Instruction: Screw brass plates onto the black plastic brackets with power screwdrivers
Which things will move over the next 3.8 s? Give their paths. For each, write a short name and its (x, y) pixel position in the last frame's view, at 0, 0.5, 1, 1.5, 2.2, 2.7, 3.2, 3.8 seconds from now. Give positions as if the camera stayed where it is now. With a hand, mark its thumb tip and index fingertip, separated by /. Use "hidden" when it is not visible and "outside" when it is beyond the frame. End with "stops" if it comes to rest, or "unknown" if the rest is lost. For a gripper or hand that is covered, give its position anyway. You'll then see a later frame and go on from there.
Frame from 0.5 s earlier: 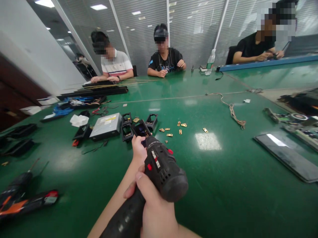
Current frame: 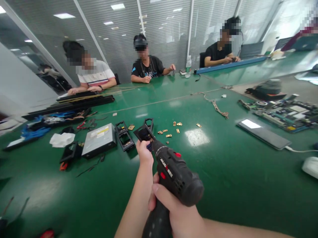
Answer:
black cordless power screwdriver with red switch: (176, 176) (174, 169) (184, 165) (186, 161) (183, 166) (186, 166) (186, 174) (188, 182)
black plastic bracket with brass plates: (144, 136) (142, 135) (145, 135) (145, 135) (148, 148) (149, 149) (149, 150) (149, 147)
right hand: (149, 183)/(151, 185) (145, 189)/(157, 183) (176, 191)/(169, 144) (173, 190)/(180, 180) (171, 185)/(175, 184) (176, 194)/(178, 183) (179, 212)/(185, 191) (186, 215)/(190, 200)

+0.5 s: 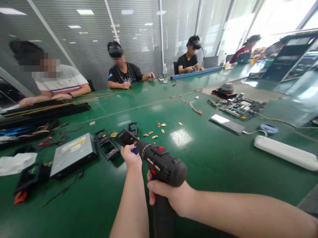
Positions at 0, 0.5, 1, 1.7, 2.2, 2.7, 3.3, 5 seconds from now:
black cordless power screwdriver with red switch: (163, 165) (172, 161) (174, 157) (171, 163) (174, 162) (175, 169) (177, 175) (190, 135)
black plastic bracket with brass plates: (127, 140) (131, 140) (131, 140) (136, 152) (136, 154) (137, 155) (137, 152) (139, 155)
right hand: (137, 191)/(148, 183) (168, 186)/(156, 144) (165, 188)/(170, 177) (163, 184)/(166, 182) (168, 191)/(169, 180) (173, 205)/(176, 185) (179, 207)/(181, 191) (181, 144)/(182, 140)

